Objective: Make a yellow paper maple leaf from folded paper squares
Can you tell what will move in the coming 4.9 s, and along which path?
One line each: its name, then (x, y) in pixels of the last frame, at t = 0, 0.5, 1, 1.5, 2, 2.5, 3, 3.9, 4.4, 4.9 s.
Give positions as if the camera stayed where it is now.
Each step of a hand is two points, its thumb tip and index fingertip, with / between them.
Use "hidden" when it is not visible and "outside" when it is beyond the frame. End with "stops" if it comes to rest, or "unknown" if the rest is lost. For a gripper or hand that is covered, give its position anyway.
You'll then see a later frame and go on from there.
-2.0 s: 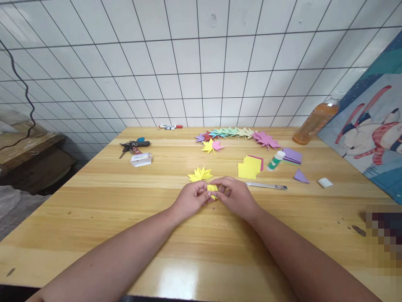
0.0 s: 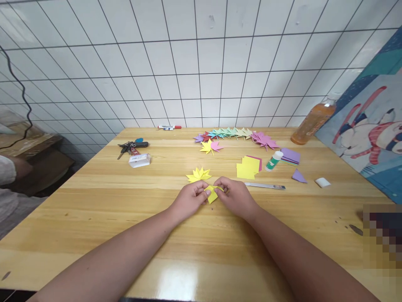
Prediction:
small folded yellow paper piece: (212, 195) (209, 189) (207, 189) (207, 191) (208, 192) (208, 195) (204, 197) (208, 195) (209, 196) (209, 190)
left hand: (213, 192)/(212, 193) (210, 186)/(208, 187) (209, 185)/(208, 184) (211, 185)/(209, 187) (212, 187)/(211, 190) (212, 187)/(211, 192) (211, 187)/(209, 192) (211, 188)/(211, 187) (211, 188)/(210, 187) (214, 191)/(210, 180)

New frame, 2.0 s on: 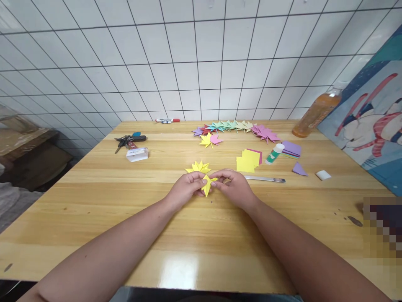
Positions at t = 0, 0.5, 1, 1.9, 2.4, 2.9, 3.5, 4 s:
left hand: (211, 181)/(210, 183) (211, 181)/(211, 186) (210, 181)/(208, 186) (211, 182)/(210, 181) (210, 181)/(209, 181) (213, 184)/(209, 174) (214, 190)/(211, 171) unknown
right hand: (213, 183)/(210, 177) (215, 184)/(211, 185) (215, 186)/(210, 188) (210, 183)/(212, 187) (210, 186)/(213, 186) (212, 184)/(215, 186) (213, 178)/(217, 183) (213, 188)/(213, 188)

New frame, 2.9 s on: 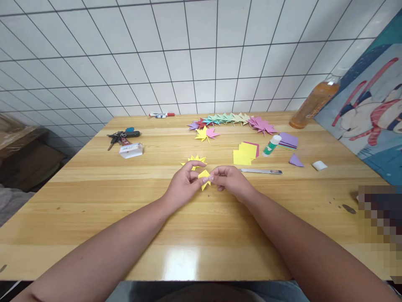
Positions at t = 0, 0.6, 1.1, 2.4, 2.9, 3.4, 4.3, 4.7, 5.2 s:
small folded yellow paper piece: (204, 178) (207, 177) (207, 183) (224, 153) stops
yellow paper maple leaf: (195, 160) (195, 160) (195, 160) (203, 175) (214, 187) stops
green and white glue stick: (272, 145) (272, 145) (272, 145) (272, 145) (225, 164) (224, 174) (229, 171) (221, 170) (255, 140)
right hand: (208, 178)/(211, 179) (209, 172)/(213, 177) (209, 182)/(209, 182) (264, 149)/(271, 143) (226, 164)/(226, 161) (221, 171)/(225, 174) (225, 167)/(229, 170) (215, 168)/(221, 171) (252, 145)/(259, 142)

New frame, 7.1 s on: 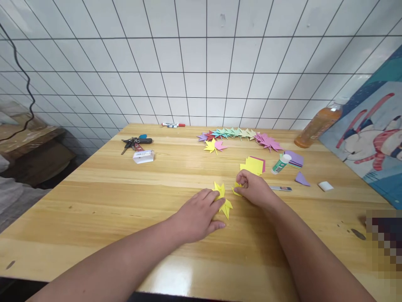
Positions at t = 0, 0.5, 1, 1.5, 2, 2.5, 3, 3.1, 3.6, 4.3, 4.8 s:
small folded yellow paper piece: (237, 190) (227, 190) (226, 190) (226, 190) (226, 190) (226, 189) hidden hidden hidden hidden hidden
yellow paper maple leaf: (223, 200) (224, 199) (224, 200) (224, 199) (223, 200) (224, 200) (214, 188) (214, 188) (211, 173) stops
yellow paper square: (249, 169) (249, 169) (249, 169) (249, 169) (249, 169) (249, 169) (249, 169) (249, 169) (248, 170) (229, 179) (211, 188)
left hand: (226, 226)/(226, 202) (225, 228)/(226, 201) (225, 228)/(226, 199) (226, 229)/(227, 198) (227, 227)/(227, 200) (226, 220)/(227, 200) (200, 189)/(212, 183) (204, 187)/(210, 183) (213, 198)/(215, 192) (211, 181)/(224, 191) (213, 183)/(217, 183)
right hand: (236, 188)/(237, 183) (227, 186)/(229, 186) (226, 185)/(229, 187) (226, 185)/(230, 187) (223, 184)/(229, 184) (223, 181)/(230, 180) (228, 187)/(222, 182) (224, 191)/(219, 182) (245, 173)/(246, 164) (233, 182)/(229, 181) (220, 193)/(215, 192)

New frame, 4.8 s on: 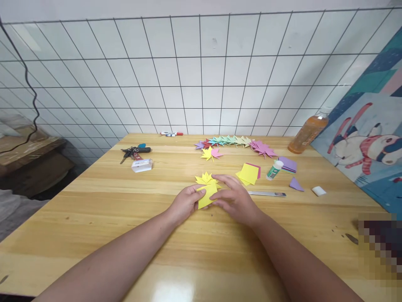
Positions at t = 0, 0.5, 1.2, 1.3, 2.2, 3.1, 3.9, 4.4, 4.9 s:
yellow paper square: (207, 195) (209, 193) (211, 197) (212, 198) (208, 207) (205, 201) (204, 184) (194, 177) (196, 179)
silver craft knife: (266, 194) (266, 194) (266, 194) (266, 194) (266, 194) (266, 194) (259, 194) (228, 181) (212, 193)
left hand: (209, 190)/(214, 190) (214, 196)/(216, 191) (211, 196)/(209, 202) (211, 196)/(210, 202) (211, 197)/(211, 197) (204, 188)/(202, 191) (207, 190)/(207, 187) (199, 183)/(200, 179) (200, 184)/(201, 180)
right hand: (216, 200)/(211, 200) (215, 190)/(217, 188) (215, 191)/(217, 195) (215, 192)/(217, 196) (211, 199)/(213, 204) (212, 198)/(210, 200) (268, 187)/(263, 185) (233, 189)/(229, 188) (218, 196)/(214, 197)

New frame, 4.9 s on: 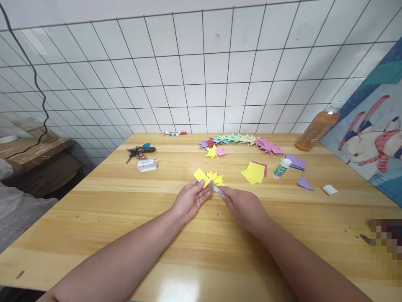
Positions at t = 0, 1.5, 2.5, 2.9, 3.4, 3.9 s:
left hand: (205, 182)/(207, 179) (211, 185)/(212, 183) (211, 185)/(213, 185) stops
right hand: (224, 194)/(220, 196) (229, 194)/(224, 183) (228, 196)/(222, 186) stops

